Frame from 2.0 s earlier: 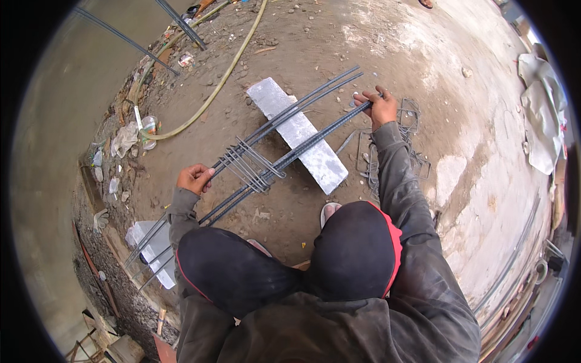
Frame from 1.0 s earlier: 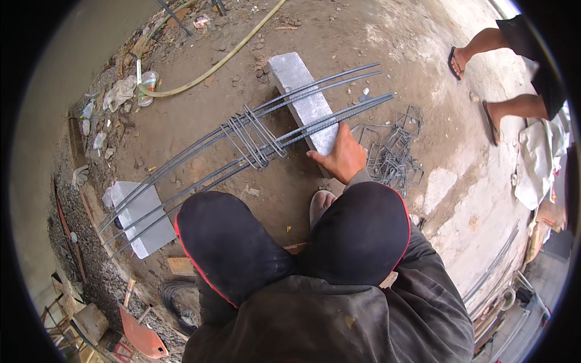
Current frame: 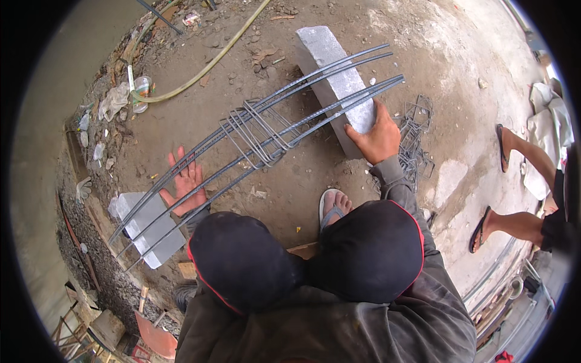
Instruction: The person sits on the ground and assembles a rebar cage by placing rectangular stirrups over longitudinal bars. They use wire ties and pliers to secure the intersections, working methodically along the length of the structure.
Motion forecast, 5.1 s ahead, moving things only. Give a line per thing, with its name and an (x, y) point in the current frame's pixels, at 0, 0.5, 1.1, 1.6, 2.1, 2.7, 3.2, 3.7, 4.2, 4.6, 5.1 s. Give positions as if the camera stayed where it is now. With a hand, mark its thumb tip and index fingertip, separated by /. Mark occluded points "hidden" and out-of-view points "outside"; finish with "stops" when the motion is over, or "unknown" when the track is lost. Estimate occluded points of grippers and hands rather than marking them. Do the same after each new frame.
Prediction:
rebar cage with rectangular stirrups: (257, 134) (256, 132) (251, 137) (242, 136) (249, 134) (235, 141) (212, 160) (202, 171) (187, 183) (177, 192) (173, 203)
left hand: (155, 188)/(171, 153) (175, 187)/(196, 170) (189, 152)/(190, 154) (200, 141)/(195, 143) (257, 142)/(241, 138) (240, 135)/(242, 148) (200, 172)/(203, 182) (187, 180)/(190, 190) (162, 203)/(164, 207) (146, 219)/(145, 221) (144, 222)/(143, 222)
right hand: (350, 127)/(375, 100) (356, 122)/(384, 95) (299, 78)/(297, 72) (271, 129)/(286, 121) (329, 92)/(341, 90) (243, 151)/(250, 144) (281, 129)/(290, 126) (263, 120)/(275, 114) (211, 159)/(219, 147) (186, 164)/(190, 151) (164, 204)/(158, 199)

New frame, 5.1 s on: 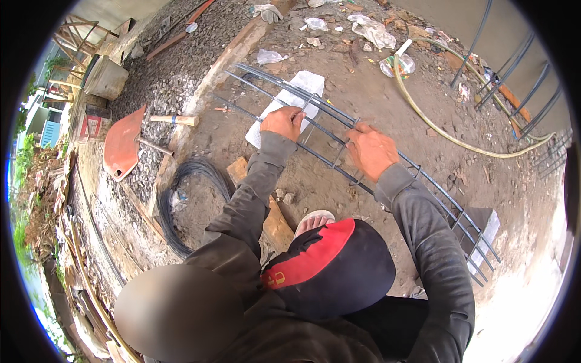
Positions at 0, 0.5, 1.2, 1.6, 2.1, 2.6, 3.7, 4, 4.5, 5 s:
rebar cage with rectangular stirrups: (350, 152) (345, 144) (342, 148) (346, 149) (347, 142) (347, 137) (354, 143) (352, 138) (356, 149) (357, 151)
short white concrete block: (290, 104) (290, 104) (290, 104) (290, 114) (290, 110) (271, 103) (266, 96) stops
left hand: (305, 115)/(301, 112) (289, 134)/(277, 135) (293, 132)/(292, 126) (276, 151)/(249, 124) (281, 138)/(255, 123) (262, 124)/(238, 112) (259, 113)/(234, 104) (251, 118)/(221, 114) (274, 104)/(275, 111) (274, 107)/(279, 113)
right hand: (352, 146)/(349, 135) (350, 117)/(353, 109) (342, 111)/(349, 117) (338, 113)/(349, 115) (336, 116)/(350, 120) (338, 115)/(353, 120) (325, 152)/(338, 140) (333, 133)/(344, 126) (358, 121)/(367, 129) (359, 118)/(367, 129)

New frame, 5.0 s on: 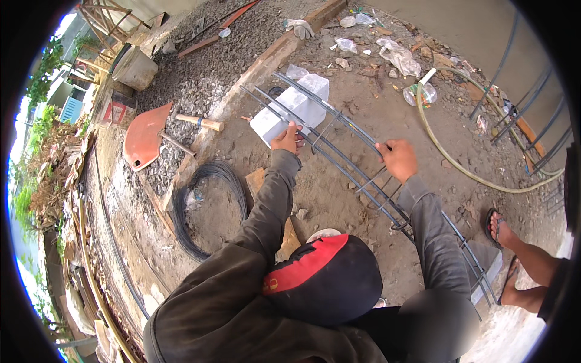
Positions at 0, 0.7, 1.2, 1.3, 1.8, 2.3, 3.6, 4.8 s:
rebar cage with rectangular stirrups: (372, 176) (390, 188) (399, 195) (399, 196) (403, 199) (396, 196) (377, 169) (405, 200)
left hand: (299, 124)/(303, 131) (306, 125)/(294, 125) (318, 123)/(315, 118) (317, 119)/(312, 115) (384, 174)/(373, 166) (332, 123)/(322, 113) (302, 123)/(322, 104) (381, 170)/(388, 151)
right hand: (378, 144)/(384, 156) (434, 156)/(438, 157) (458, 270)/(453, 275) (460, 271)/(454, 277) (452, 259)/(453, 261) (449, 242)/(452, 242) (370, 177)/(387, 155) (438, 236)/(445, 231)

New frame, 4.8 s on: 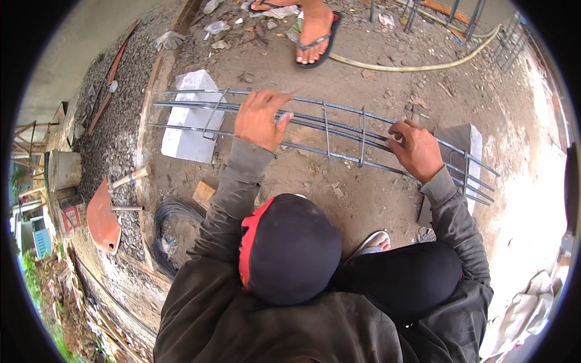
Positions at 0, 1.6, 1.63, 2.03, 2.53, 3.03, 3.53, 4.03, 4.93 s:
rebar cage with rectangular stirrups: (331, 130) (405, 150) (405, 149) (404, 149) (400, 147) (407, 152) (409, 153) (403, 151) (385, 144)
left hand: (289, 116)/(284, 96) (381, 115)/(370, 113) (382, 115)/(370, 113) (373, 111)/(362, 108) (365, 110)/(356, 108) (435, 125)/(431, 116) (452, 149)/(447, 138) (439, 131)/(430, 115) (417, 134)/(409, 124)
right hand: (391, 145)/(396, 136) (434, 178)/(424, 182) (434, 178)/(424, 182) (434, 178)/(425, 179) (436, 177)/(426, 181) (450, 200)/(447, 201) (445, 195)/(448, 196) (443, 202)/(445, 203) (408, 181)/(413, 182)

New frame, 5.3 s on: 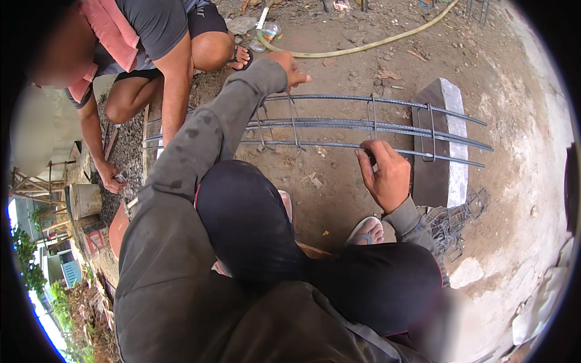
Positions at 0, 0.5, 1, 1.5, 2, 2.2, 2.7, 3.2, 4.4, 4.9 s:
rebar cage with rectangular stirrups: (309, 123) (282, 123) (292, 122) (254, 125) (256, 124) (255, 124) (258, 123) (262, 124) (290, 123) (290, 123)
left hand: (309, 77)/(289, 82) (261, 127)/(252, 128) (261, 128)/(255, 127) (215, 132)/(207, 132) (225, 132)/(220, 130) (205, 132)/(199, 132) (181, 136)/(178, 136) (209, 134)/(202, 135) (258, 126)/(251, 127) (259, 126)/(250, 128)
right hand: (359, 153)/(366, 148) (298, 122)/(310, 124) (321, 125)/(329, 132) (328, 112)/(340, 124) (334, 114)/(344, 125) (335, 113)/(345, 125) (339, 112)/(348, 124) (334, 117)/(343, 127) (318, 134)/(326, 135) (318, 135)/(326, 136)

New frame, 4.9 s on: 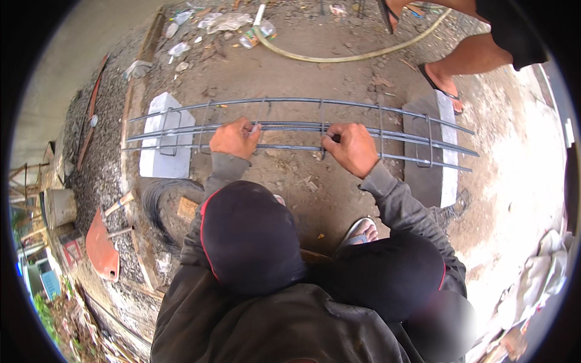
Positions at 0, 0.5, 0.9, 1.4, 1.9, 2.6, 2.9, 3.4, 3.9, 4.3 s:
rebar cage with rectangular stirrups: (295, 126) (325, 125) (338, 128) (361, 129) (375, 132) (371, 129) (368, 129) (371, 132) (384, 132) (365, 129)
left hand: (259, 127)/(249, 129) (314, 131)/(300, 127) (316, 135)/(304, 133) (377, 113)/(356, 109) (396, 112)/(389, 107) (389, 109)/(378, 110) (386, 109)/(381, 104) (395, 106)/(389, 96) (379, 161)/(375, 143) (354, 157)/(349, 146)
right hand: (326, 140)/(331, 141) (380, 139)/(388, 135) (386, 140)/(393, 138) (424, 145)/(429, 146) (428, 163)/(415, 169) (424, 155)/(415, 165) (423, 156)/(413, 165) (421, 168)/(412, 169) (417, 176)/(421, 173) (417, 165)/(416, 166)

